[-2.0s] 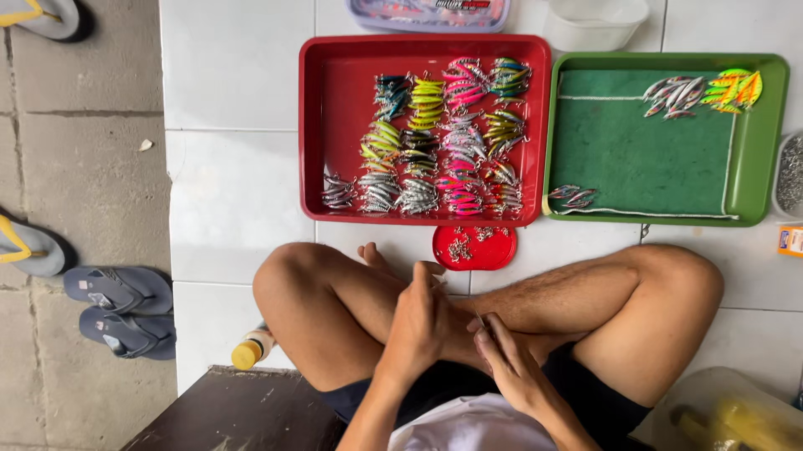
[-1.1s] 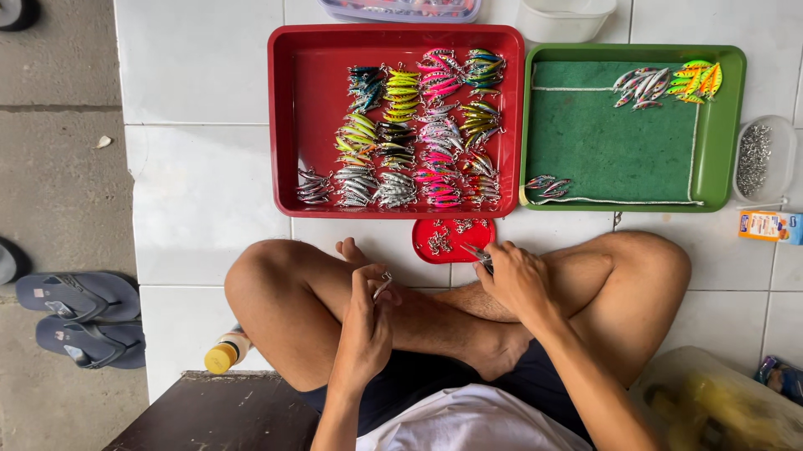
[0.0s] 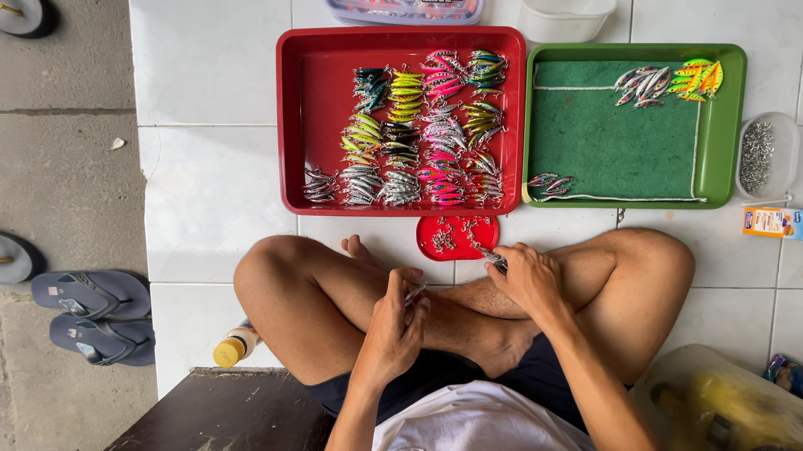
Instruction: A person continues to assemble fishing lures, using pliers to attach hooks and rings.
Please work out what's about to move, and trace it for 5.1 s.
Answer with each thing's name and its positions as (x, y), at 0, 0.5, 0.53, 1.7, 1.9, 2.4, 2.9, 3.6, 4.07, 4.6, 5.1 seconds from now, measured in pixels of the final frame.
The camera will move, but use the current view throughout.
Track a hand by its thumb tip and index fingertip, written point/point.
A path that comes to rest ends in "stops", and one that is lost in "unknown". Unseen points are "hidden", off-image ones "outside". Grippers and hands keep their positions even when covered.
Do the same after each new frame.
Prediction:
metal pliers with black handles: (496, 259) (499, 239) (498, 238) (541, 321) (541, 329) (541, 324) (534, 329) (514, 373) (507, 389) stops
silver and pink fishing lure: (413, 293) (414, 293) (414, 293) (454, 287) (455, 295) (449, 303) (458, 340) (447, 335) (446, 336) (454, 340) (456, 339)
small metal hook with ring: hidden hidden hidden (487, 303) (487, 309) (484, 303) (498, 353) (487, 337) stops
left hand: (420, 302)/(423, 282) (419, 303)/(424, 281) (420, 302)/(425, 281) (481, 294)/(468, 259) (484, 303)/(474, 271) (479, 303)/(457, 273) (496, 349)/(487, 283) (484, 339)/(453, 290) (485, 342)/(452, 293) (484, 339)/(457, 300) (487, 341)/(465, 296)
right hand: (489, 266)/(495, 250) (493, 245)/(502, 230) (493, 244)/(501, 229) (536, 325)/(530, 295) (539, 335)/(529, 302) (519, 346)/(526, 314) (502, 355)/(514, 338) (524, 393)/(489, 385) (518, 385)/(484, 408) (517, 393)/(473, 407) (519, 387)/(482, 405)

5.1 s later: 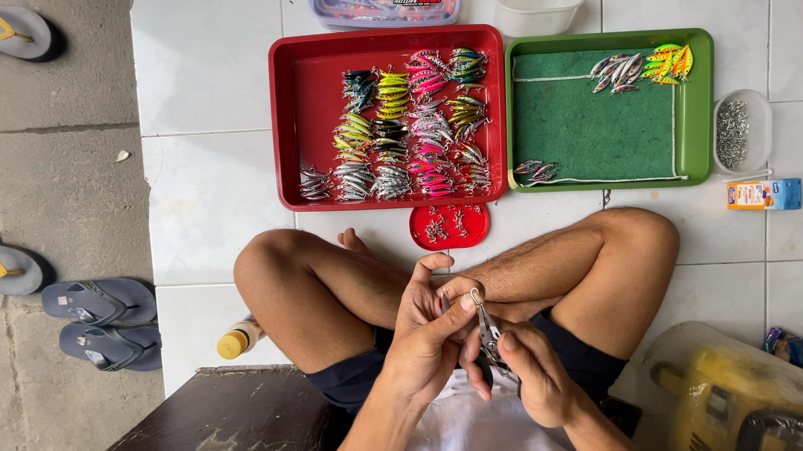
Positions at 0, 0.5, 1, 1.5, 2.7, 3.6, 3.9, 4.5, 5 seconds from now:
metal pliers with black handles: (491, 341) (507, 302) (468, 301) (470, 300) (498, 335) (477, 324) (472, 298) (486, 272) (535, 230)
silver and pink fishing lure: (444, 302) (433, 284) (448, 270) (451, 270) (460, 280) (452, 275) (454, 271) (303, 167) hidden
small metal hook with ring: (477, 296) (439, 271) (449, 255) (449, 253) (459, 263) hidden hidden hidden hidden
left hand: (472, 300)/(452, 264) (433, 290)/(434, 290) (454, 282)/(456, 270) (457, 285)/(458, 273) (462, 292)/(469, 284) (454, 286)/(461, 276) (454, 280)/(461, 271) (287, 161)/(295, 166) (297, 165)/(313, 168)
right hand: (503, 337)/(472, 362) (514, 283)/(492, 305) (473, 304)/(460, 325) (479, 308)/(466, 327) (501, 315)/(490, 354) (480, 308)/(466, 339) (473, 302)/(465, 317) (484, 275)/(469, 280) (524, 235)/(517, 235)

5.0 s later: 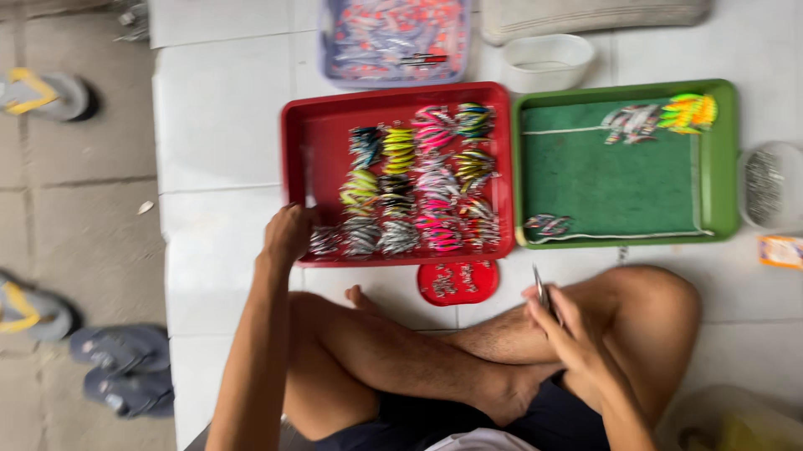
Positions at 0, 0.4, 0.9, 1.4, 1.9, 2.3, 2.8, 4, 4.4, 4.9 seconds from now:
metal pliers with black handles: (543, 297) (561, 210) (574, 215) (574, 217) (575, 215) (574, 218) (572, 218) (498, 304) (505, 301) (514, 324)
left hand: (306, 224)/(321, 225) (303, 227)/(308, 215) (290, 227)/(303, 230) (295, 237)/(301, 230) (319, 235)/(321, 228) (301, 222)/(323, 223) (319, 241)/(322, 232) (378, 369)/(394, 372) (396, 387)/(404, 384) (405, 363)/(412, 372)
right hand: (532, 303)/(525, 301) (559, 221)/(559, 206) (564, 226)/(567, 212) (563, 225)/(565, 213) (564, 224)/(566, 213) (563, 224)/(566, 212) (561, 228)/(561, 213) (490, 314)/(500, 297) (493, 309)/(500, 296) (496, 330)/(501, 314)

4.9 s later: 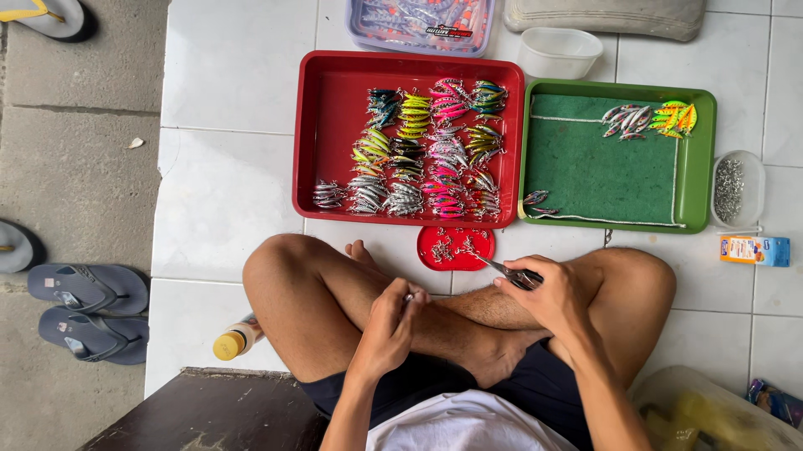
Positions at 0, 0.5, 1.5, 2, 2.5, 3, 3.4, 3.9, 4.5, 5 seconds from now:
metal pliers with black handles: (517, 276) (551, 341) (535, 349) (508, 366) (504, 369) (506, 367) (518, 366) (506, 369) (507, 379) (510, 350)
silver and pink fishing lure: (409, 298) (456, 305) (444, 308) (447, 321) (446, 327) (446, 333) (450, 333) (455, 330) (454, 334) (447, 303)
small metal hook with ring: (469, 249) (488, 324) (489, 321) (485, 330) (486, 335) (488, 335) hidden hidden hidden (493, 317)
left hand: (419, 293)/(424, 303) (487, 310)/(491, 317) (480, 325)/(478, 312) (486, 331)/(487, 325) (483, 333)/(488, 331) (483, 332)/(491, 332) (489, 333)/(495, 333) (490, 332)/(497, 333) (487, 335)/(497, 336) (453, 305)/(470, 305)
right hand: (499, 281)/(505, 267) (533, 354)/(539, 329) (530, 363)/(520, 350) (518, 374)/(499, 379) (513, 381)/(488, 362) (516, 379)/(489, 365) (505, 375)/(507, 352) (523, 371)/(486, 353) (522, 371)/(485, 371) (519, 354)/(505, 360)

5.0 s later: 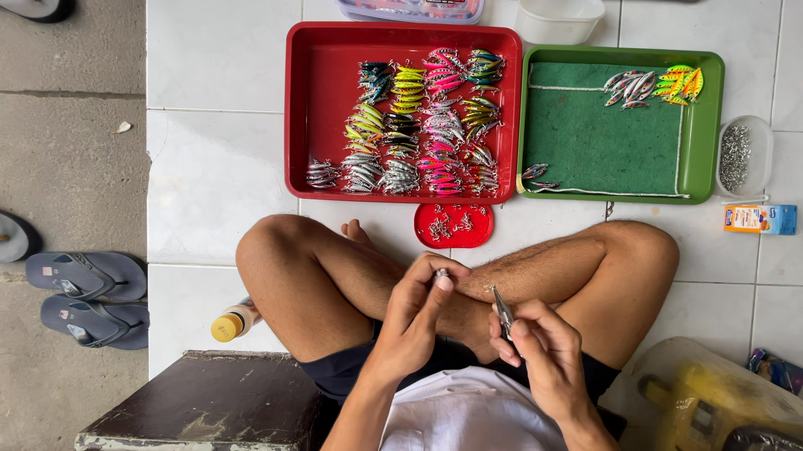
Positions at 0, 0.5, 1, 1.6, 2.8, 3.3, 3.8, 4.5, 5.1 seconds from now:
metal pliers with black handles: (507, 321) (514, 313) (502, 312) (495, 313) (492, 316) (495, 315) (506, 329) (491, 310) (471, 313)
silver and pink fishing lure: (442, 274) (459, 280) (454, 287) (446, 289) hidden hidden hidden hidden hidden
small metal hook with ring: (489, 288) (496, 267) (488, 269) (478, 281) hidden hidden hidden hidden hidden
left hand: (447, 275)/(466, 275) (454, 287)/(444, 297) (459, 281)/(474, 280) (461, 284)/(474, 284) (452, 284)/(467, 282) (456, 287)/(470, 284) (464, 290)/(476, 285) (456, 287)/(468, 286) (440, 274)/(450, 279)
right hand: (516, 324)/(502, 330) (523, 307)/(508, 314) (508, 310)/(504, 325) (503, 317)/(493, 329) (498, 313)/(490, 333) (502, 314)/(505, 336) (514, 311)/(491, 332) (497, 322)/(494, 321) (469, 299)/(466, 313)

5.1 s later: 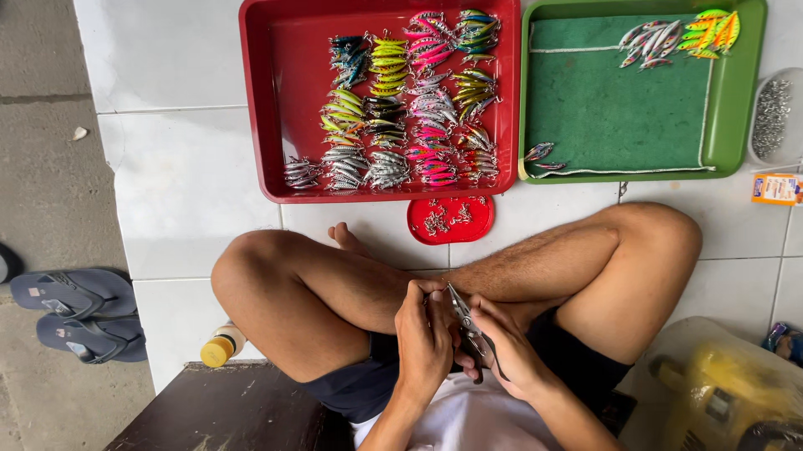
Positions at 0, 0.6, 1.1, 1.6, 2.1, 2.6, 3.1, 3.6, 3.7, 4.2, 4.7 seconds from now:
metal pliers with black handles: (469, 326) (480, 280) (475, 215) (490, 232) (508, 276) (540, 324) (543, 330) (550, 373) (552, 386) (574, 347) (538, 318)
silver and pink fishing lure: hidden (417, 263) (408, 266) (407, 266) (416, 261) (457, 295) (449, 295) (452, 325) (455, 341) (450, 336) (439, 316)
small metal hook with ring: hidden hidden hidden (459, 210) (469, 249) (497, 291) (499, 296) (496, 364) (497, 379) (501, 333) hidden
left hand: (433, 292)/(444, 295) (422, 261)/(428, 245) (414, 262)/(421, 259) (414, 272)/(410, 259) (423, 272)/(417, 236) (482, 311)/(476, 263) (476, 298)/(471, 269) (486, 338)/(490, 301) (489, 361)/(496, 315) (500, 334)/(457, 291) (472, 299)/(413, 281)
right hand: (467, 311)/(464, 326) (475, 281)/(469, 279) (467, 218)/(478, 209) (480, 229)/(483, 217) (497, 277)/(497, 267) (532, 334)/(534, 314) (532, 338)/(534, 319) (554, 374)/(558, 367) (560, 381)/(563, 376) (547, 354)/(573, 313) (508, 322)/(521, 291)

